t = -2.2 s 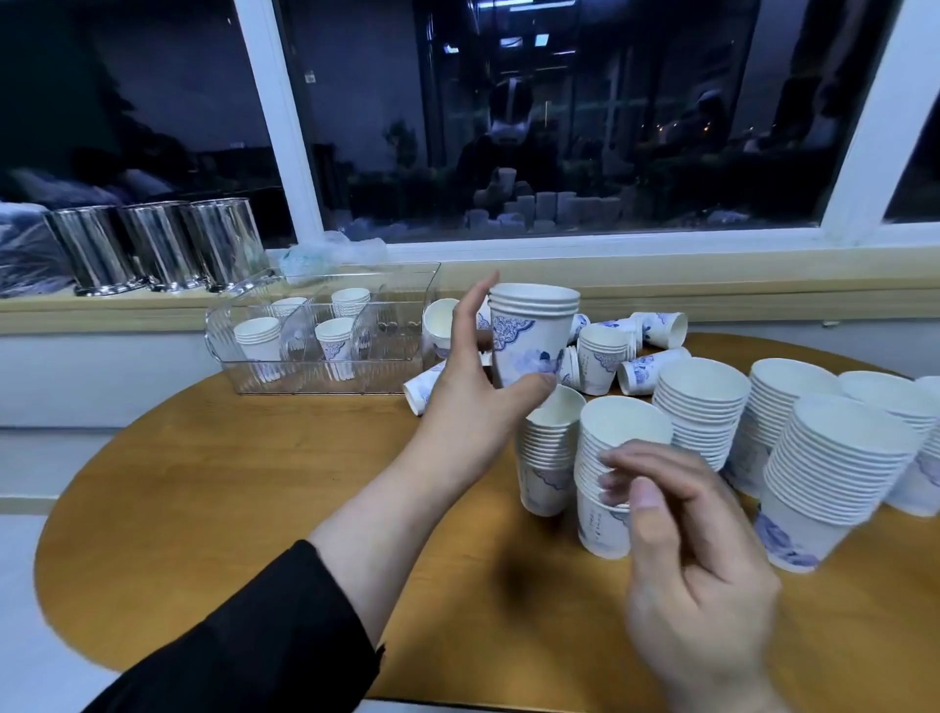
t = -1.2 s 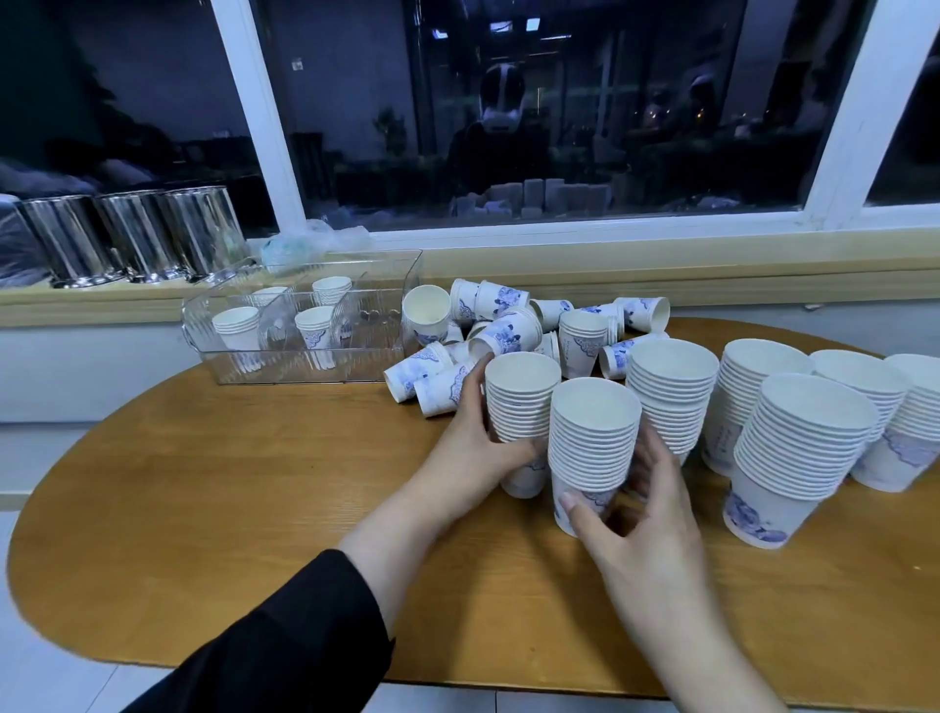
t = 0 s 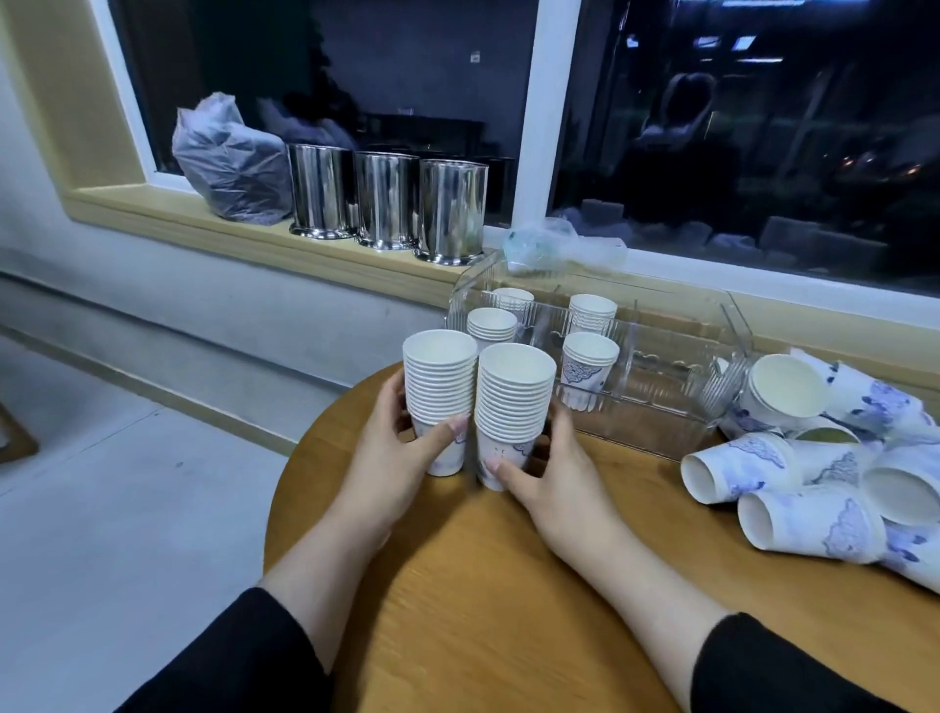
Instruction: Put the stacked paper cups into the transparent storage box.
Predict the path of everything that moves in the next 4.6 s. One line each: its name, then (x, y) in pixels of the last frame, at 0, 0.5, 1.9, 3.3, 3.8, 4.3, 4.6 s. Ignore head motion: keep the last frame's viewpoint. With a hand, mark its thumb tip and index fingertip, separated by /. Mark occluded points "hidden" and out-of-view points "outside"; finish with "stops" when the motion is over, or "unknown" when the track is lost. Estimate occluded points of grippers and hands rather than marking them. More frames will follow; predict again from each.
tall stack of paper cups: (439, 400) (445, 399) (483, 376) (519, 279) (529, 287) stops
tall stack of paper cups: (511, 412) (517, 414) (593, 341) stops
left hand: (467, 420)/(424, 367) (473, 435)/(432, 376) (474, 424)/(455, 354) (476, 348)/(440, 299) (480, 351)/(447, 298) (626, 429)/(632, 383) outside
right hand: (487, 466)/(527, 399) (483, 439)/(540, 349) (454, 403)/(497, 338) (490, 233)/(500, 223) (484, 341)/(494, 330) (713, 326)/(706, 340) outside

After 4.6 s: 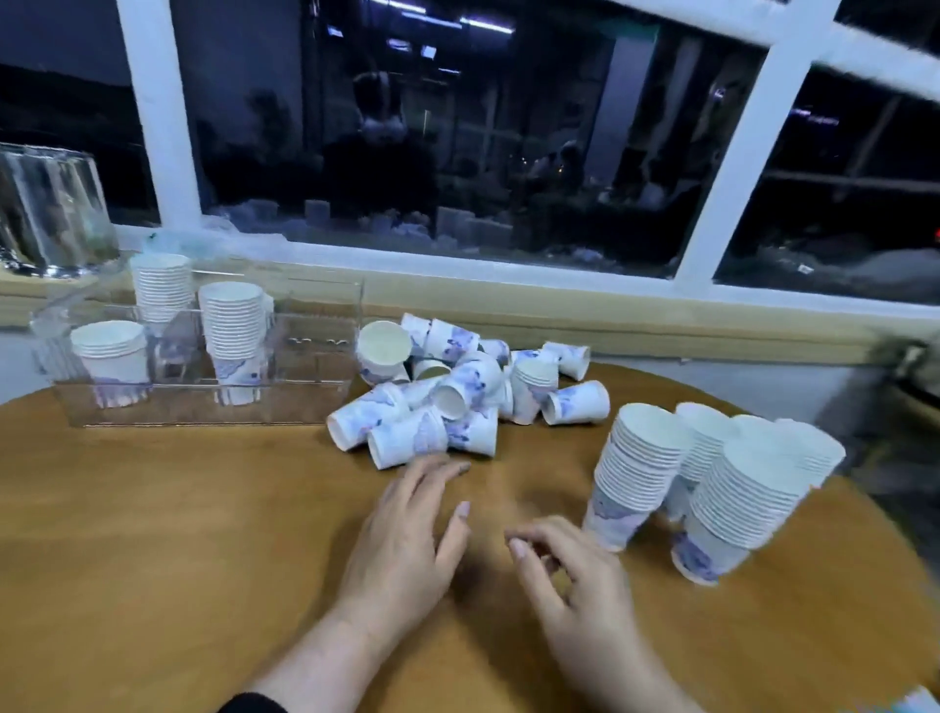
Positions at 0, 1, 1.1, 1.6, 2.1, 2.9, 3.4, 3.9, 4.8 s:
tall stack of paper cups: (634, 476) (547, 474) (506, 469) (218, 417) (60, 259) (100, 326) stops
tall stack of paper cups: (737, 510) (737, 510) (737, 510) (737, 510) (737, 510) (737, 510) (737, 510) (744, 506) (298, 203)
left hand: (465, 507)/(466, 467) (580, 509)/(536, 451) (542, 504)/(501, 448) (240, 469)/(187, 384) (24, 457)/outside (143, 462)/(115, 411) (557, 562)/(535, 511) (747, 579)/(711, 482) (214, 326)/(201, 285)
right hand: (510, 540)/(502, 544) (592, 494)/(641, 408) (554, 476)/(561, 388) (162, 477)/(240, 345) (2, 263)/(94, 198) (193, 377)/(191, 366) (632, 601)/(628, 594) (715, 541)/(752, 483) (281, 215)/(333, 173)

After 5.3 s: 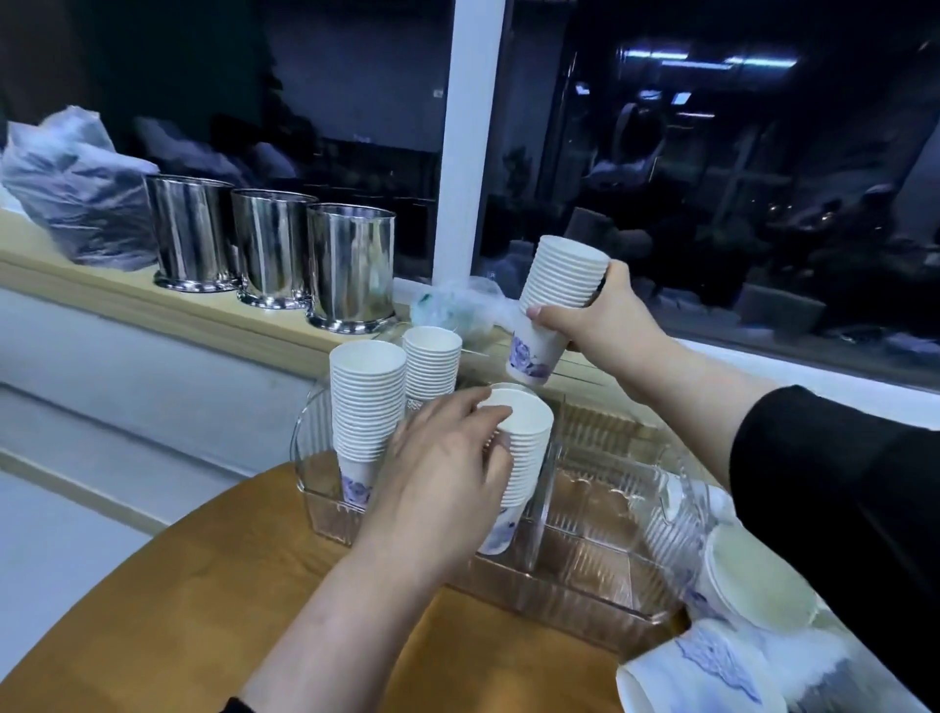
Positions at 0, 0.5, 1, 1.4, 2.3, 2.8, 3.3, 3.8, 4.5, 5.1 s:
tall stack of paper cups: (554, 307) (491, 358) (519, 370) (533, 379) stops
left hand: (503, 432)/(507, 405) (506, 438)/(513, 408) (504, 443)/(517, 398) (508, 427)/(515, 384) outside outside outside outside outside outside
right hand: (527, 313)/(581, 273) (545, 350)/(570, 299) (522, 340)/(503, 341) (567, 295)/(551, 285) outside outside outside outside unknown

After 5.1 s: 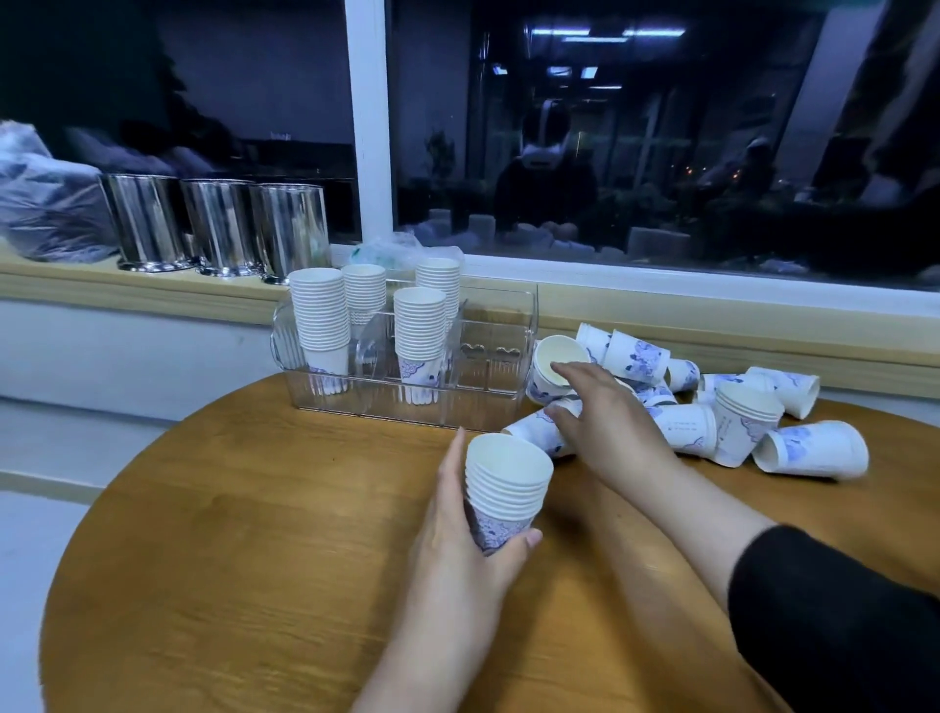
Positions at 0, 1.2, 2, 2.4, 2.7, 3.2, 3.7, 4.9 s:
nested blue-patterned paper cups: (504, 492) (485, 478) (474, 479) (474, 462) (473, 452) stops
nested blue-patterned paper cups: (557, 368) (488, 441) hidden hidden hidden hidden hidden hidden
nested blue-patterned paper cups: (539, 431) (539, 431) (502, 386) (471, 416) hidden hidden hidden hidden
nested blue-patterned paper cups: hidden (611, 420) (611, 420) (611, 420) (611, 420) (604, 431) (628, 537) (612, 501)
left hand: (537, 544)/(471, 428) (508, 534)/(461, 443) (492, 529)/(452, 441) (491, 519)/(453, 446) (497, 495)/(452, 457) (601, 561)/(588, 531) (644, 573)/(602, 451) (625, 538)/(601, 447)
right hand: (552, 404)/(553, 365) (581, 455)/(602, 429) (544, 368)/(519, 338) (625, 464)/(621, 437) (635, 446)/(660, 411) (630, 426)/(632, 402) (640, 510)/(627, 498) (701, 437)/(716, 403)

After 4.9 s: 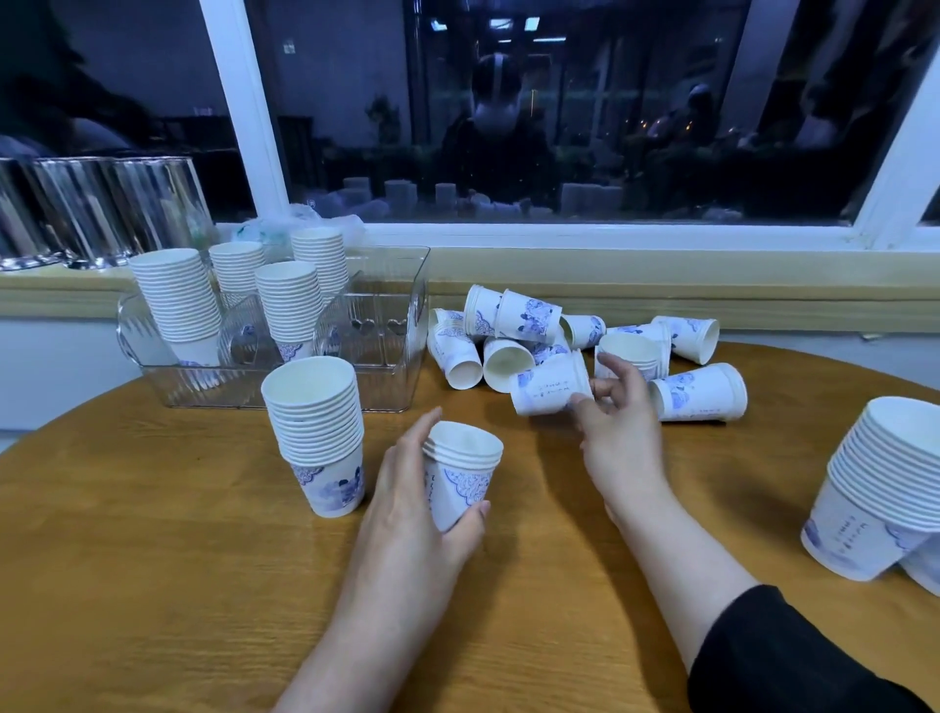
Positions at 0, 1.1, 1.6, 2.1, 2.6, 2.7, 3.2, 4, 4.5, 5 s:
nested blue-patterned paper cups: (319, 435) (319, 435) (319, 435) (319, 435) (319, 435) (319, 435) (319, 435) (319, 435) (320, 434) (255, 424)
nested blue-patterned paper cups: (460, 473) (460, 465) (458, 460) (458, 480) (462, 453) (460, 452) (459, 450) (457, 451) (418, 439) (342, 423)
nested blue-patterned paper cups: (551, 385) (459, 432) hidden hidden hidden hidden hidden hidden hidden hidden
short stack of paper cups: (629, 357) (629, 357) (580, 386) (455, 412) (463, 413) hidden hidden hidden hidden hidden
nested blue-patterned paper cups: (699, 394) (699, 394) (699, 394) (699, 394) (693, 396) (691, 394) (661, 391) (452, 402) hidden hidden
left hand: (482, 509)/(447, 418) (467, 507)/(442, 412) (481, 510)/(403, 404) (479, 517)/(412, 414) (471, 505)/(415, 412) (479, 511)/(417, 415) (487, 512)/(413, 412) (443, 483)/(408, 442) (351, 488)/(279, 396) (285, 461)/(231, 390)
right hand: (578, 395)/(589, 358) (606, 425)/(618, 375) (599, 365)/(591, 352) (470, 423)/(451, 403) (679, 421)/(729, 390) (685, 412)/(750, 384) (691, 390)/(709, 376) (491, 402)/(507, 339) (411, 485)/(438, 421) (342, 465)/(366, 406)

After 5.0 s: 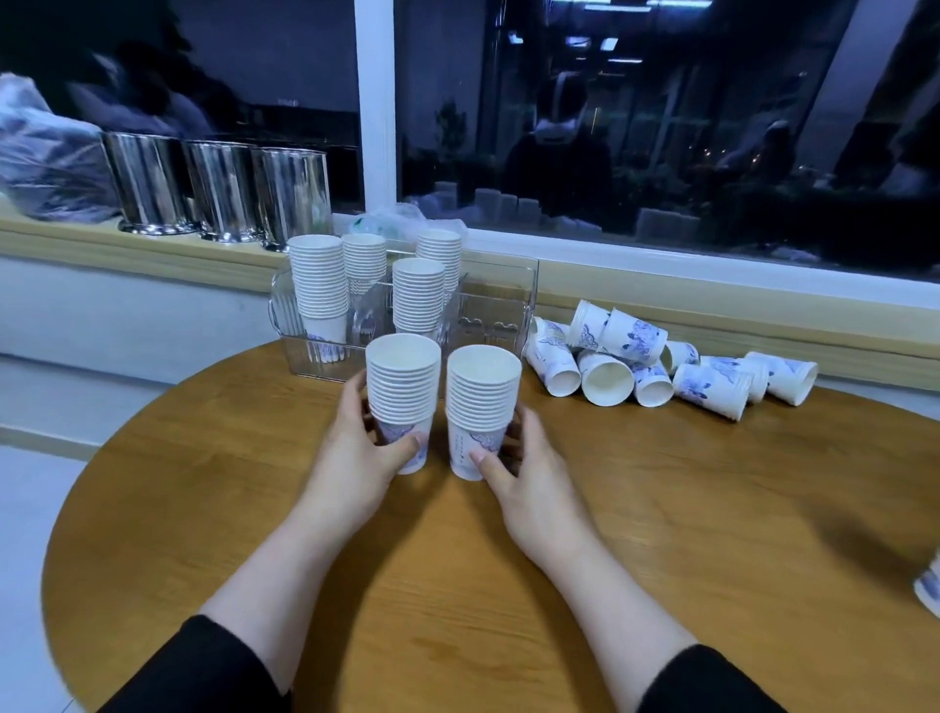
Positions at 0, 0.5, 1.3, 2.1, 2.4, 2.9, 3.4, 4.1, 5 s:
nested blue-patterned paper cups: (623, 334) (623, 334) (625, 334) (635, 438) (615, 447) (520, 303) (471, 345) stops
blue-patterned paper cup: (605, 378) (605, 378) (605, 378) (605, 378) (605, 378) (605, 378) (605, 378) (596, 383) (583, 436)
left hand: (425, 439)/(385, 368) (605, 401)/(603, 386) (603, 340)/(565, 309) (633, 438)/(656, 388) (608, 440)/(611, 399) (461, 413)/(465, 387) (461, 412)/(465, 388) (545, 442)/(550, 437) (615, 465)/(574, 365)
right hand: (476, 449)/(498, 400) (635, 422)/(633, 409) (645, 363)/(657, 343) (626, 483)/(655, 398) (603, 495)/(621, 423) (502, 327)/(546, 257) (490, 352)/(505, 303) (591, 382)/(596, 362) (599, 396)/(587, 403)

